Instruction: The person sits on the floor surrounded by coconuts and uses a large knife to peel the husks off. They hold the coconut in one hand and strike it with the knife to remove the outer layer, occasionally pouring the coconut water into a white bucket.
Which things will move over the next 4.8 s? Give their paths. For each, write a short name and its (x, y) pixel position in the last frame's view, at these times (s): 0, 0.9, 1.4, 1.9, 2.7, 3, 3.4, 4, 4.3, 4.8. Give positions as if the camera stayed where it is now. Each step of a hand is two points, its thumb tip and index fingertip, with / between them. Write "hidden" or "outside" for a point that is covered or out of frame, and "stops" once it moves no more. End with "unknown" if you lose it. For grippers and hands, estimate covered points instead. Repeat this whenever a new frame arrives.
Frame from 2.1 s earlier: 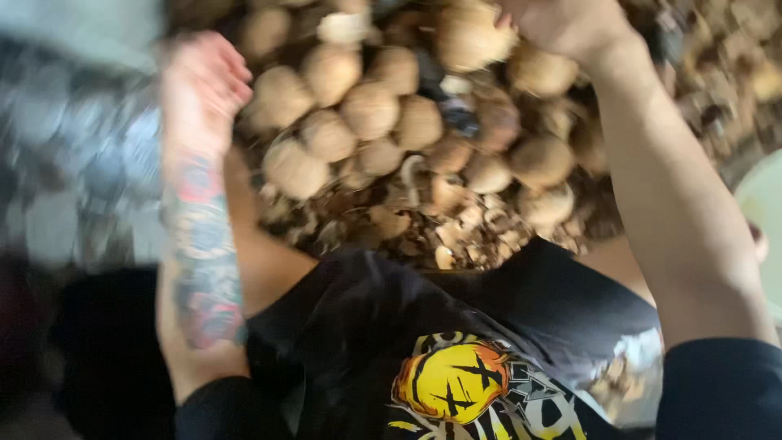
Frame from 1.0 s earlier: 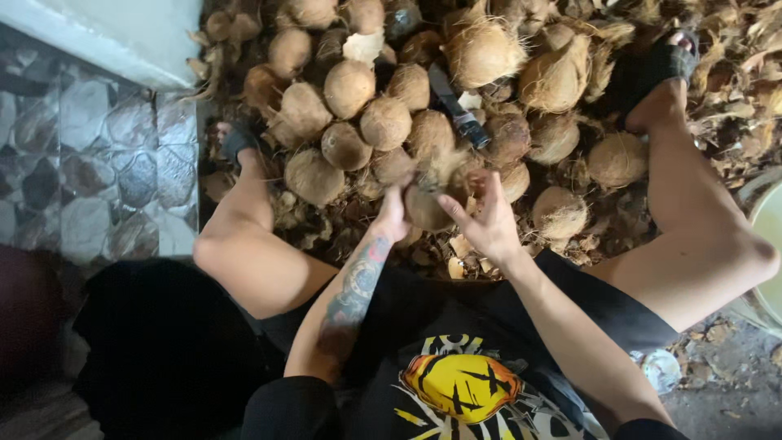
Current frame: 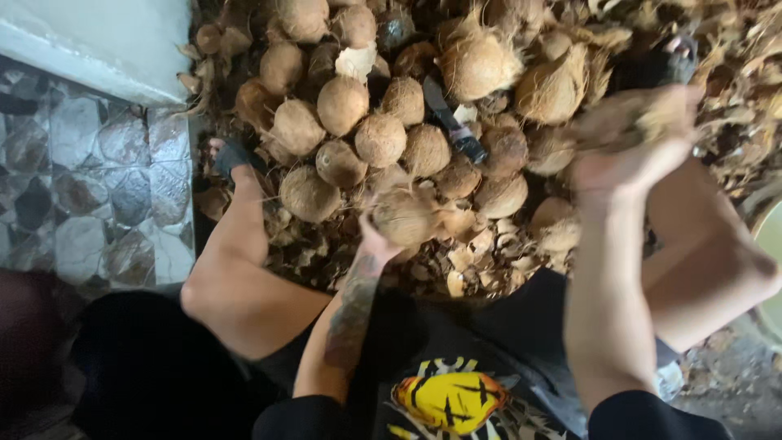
brown coconut: (404, 216) (391, 197) (377, 196) (392, 215) (394, 206) (392, 209) (391, 220) (386, 221) (392, 208) (395, 215)
large curved knife: (453, 125) (453, 125) (454, 90) (520, 235) (505, 290) (442, 252) (608, 315) (553, 265) (466, 276) (435, 249)
left hand: (373, 201)/(407, 189) (358, 188)/(388, 184) (348, 190)/(371, 183) (369, 199)/(385, 195) (372, 190)/(391, 186) (379, 190)/(382, 187) (365, 202)/(380, 196) (362, 202)/(384, 193) (359, 197)/(378, 189) (385, 199)/(377, 203)
right hand: (670, 102)/(636, 132) (476, 60)/(489, 47) (450, 138)/(455, 135) (453, 320)/(469, 324) (451, 394)/(461, 398) (448, 296)/(465, 325) (460, 375)/(461, 384) (459, 330)/(454, 331) (458, 294)/(464, 316) (450, 304)/(462, 310)

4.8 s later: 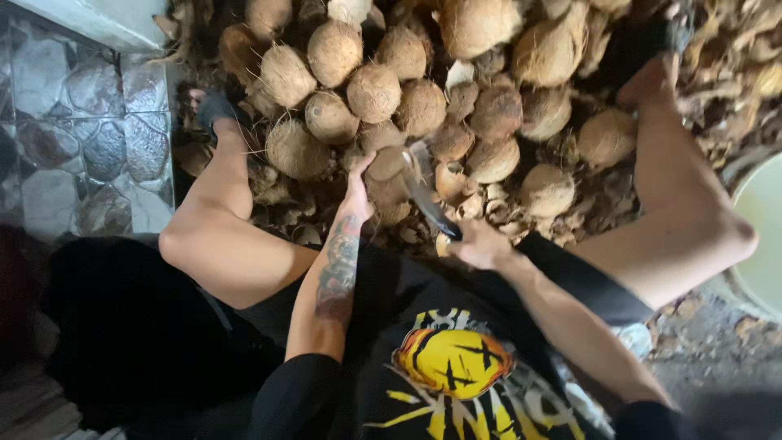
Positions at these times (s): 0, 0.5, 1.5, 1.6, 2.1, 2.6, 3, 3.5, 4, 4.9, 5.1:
brown coconut: (389, 175) (394, 177) (387, 176) (389, 172) (391, 179) (386, 172) (368, 175) (392, 179) (384, 165) (382, 164) (385, 172)
large curved knife: (430, 205) (452, 208) (623, 197) (565, 275) (613, 197) (496, 163) (445, 196) (439, 206) (598, 349) (465, 186) (598, 315)
left hand: (379, 155)/(370, 164) (377, 155)/(391, 162) (373, 154)/(386, 157) (372, 149)/(387, 152) (376, 154)/(388, 155) (359, 145)/(377, 145) (348, 149)/(368, 146) (378, 160)/(381, 158) (359, 146)/(382, 147) (359, 150)/(375, 144) (368, 151)/(375, 149)
right hand: (444, 260)/(456, 267) (451, 255)/(457, 239) (467, 249)/(468, 248) (449, 244)/(452, 250) (462, 246)/(462, 246) (452, 240)/(467, 248) (455, 241)/(473, 266) (447, 267)/(448, 268) (458, 281)/(459, 284) (460, 236)/(474, 268) (470, 264)/(470, 266)

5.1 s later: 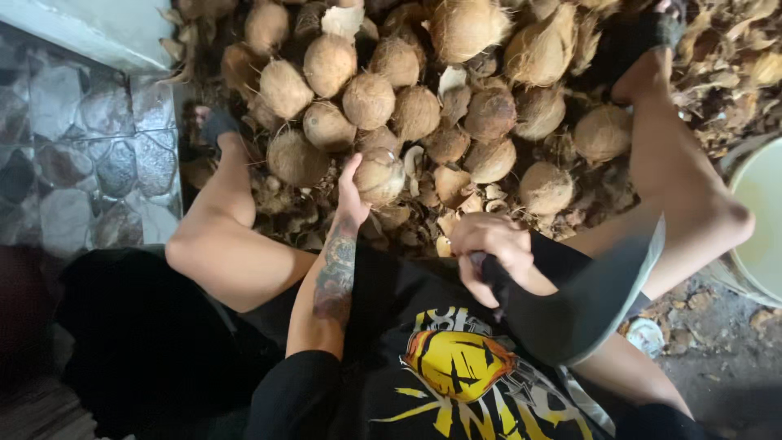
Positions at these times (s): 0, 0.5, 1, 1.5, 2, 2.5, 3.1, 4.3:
brown coconut: (379, 176) (379, 170) (375, 174) (375, 173) (363, 161) (379, 172) (377, 166) (372, 141)
large curved knife: (580, 306) (557, 214) (469, 199) (478, 185) (469, 179) (443, 179) (428, 172) (514, 120)
left hand: (361, 156)/(369, 154) (367, 155)/(367, 150) (348, 149)/(373, 150) (352, 149)/(363, 155) (344, 154)/(366, 148) (341, 163)/(359, 162) (369, 155)/(363, 152) (340, 130)/(365, 124)
right hand: (457, 261)/(458, 263) (456, 263)/(455, 263) (451, 257)/(452, 264) (455, 240)/(461, 250) (452, 264)/(458, 274) (458, 237)/(466, 248) (446, 240)/(456, 239) (473, 219)/(478, 225)

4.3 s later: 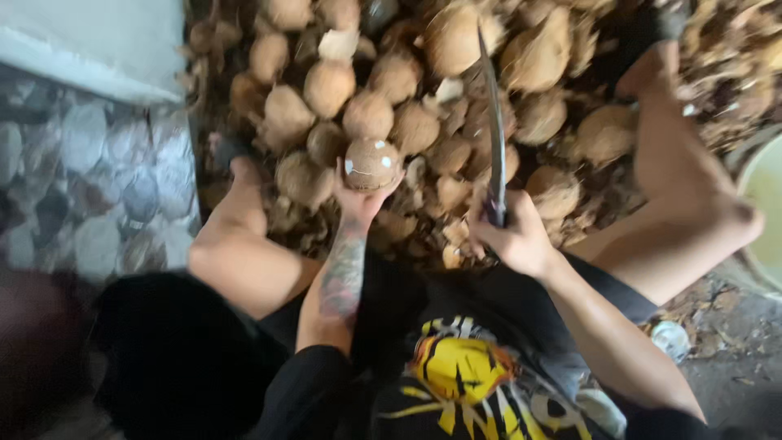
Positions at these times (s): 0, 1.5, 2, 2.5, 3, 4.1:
brown coconut: (370, 165) outside outside outside outside outside
large curved knife: (496, 141) outside outside outside outside outside
left hand: (339, 158)/(363, 149) outside outside outside outside outside
right hand: (465, 237)/(470, 243) (773, 319)/(767, 324) outside/(781, 321) (774, 316)/(774, 319) (759, 311)/(756, 316) (739, 299)/(739, 301)

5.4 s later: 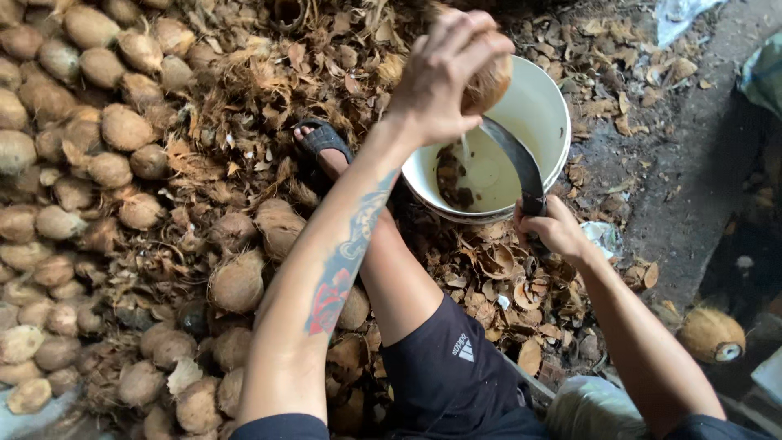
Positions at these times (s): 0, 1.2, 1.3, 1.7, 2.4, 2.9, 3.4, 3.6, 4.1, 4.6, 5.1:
brown coconut: (479, 76) (169, 354) (200, 406) outside outside (271, 438) outside outside outside (275, 439) outside
large curved knife: (519, 161) (365, 238) (327, 304) outside outside outside (324, 436) (279, 435) outside outside outside
left hand: (486, 119)/(505, 45) (118, 385)/(161, 343) (163, 419)/(192, 390) outside outside/(265, 432) outside/(246, 431) outside outside outside outside/(267, 428) outside/(266, 437)
right hand: (522, 235)/(524, 236) (391, 312)/(389, 300) (360, 371)/(350, 364) outside outside outside outside outside outside outside outside

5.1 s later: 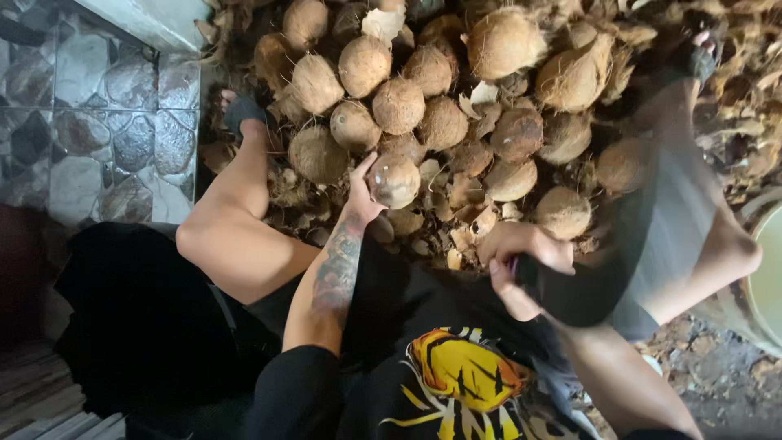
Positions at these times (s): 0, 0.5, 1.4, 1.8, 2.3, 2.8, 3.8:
brown coconut: (393, 181) (399, 164) (389, 163) (396, 175) (388, 175) (381, 169) (398, 172)
large curved knife: (623, 244) (439, 196) (469, 186) (659, 304) (482, 179) (484, 150) (451, 63)
left hand: (380, 153)/(394, 160) (375, 157)/(391, 156) (363, 152)/(381, 138) (378, 154)/(394, 153) (364, 148)/(381, 146) (345, 139)/(384, 133) (380, 151)/(391, 155)
right hand: (485, 267)/(493, 268) (457, 262)/(471, 274) (458, 240)/(462, 259) (489, 271)/(493, 272) (469, 241)/(473, 243) (467, 209)/(478, 216) (451, 122)/(460, 108)

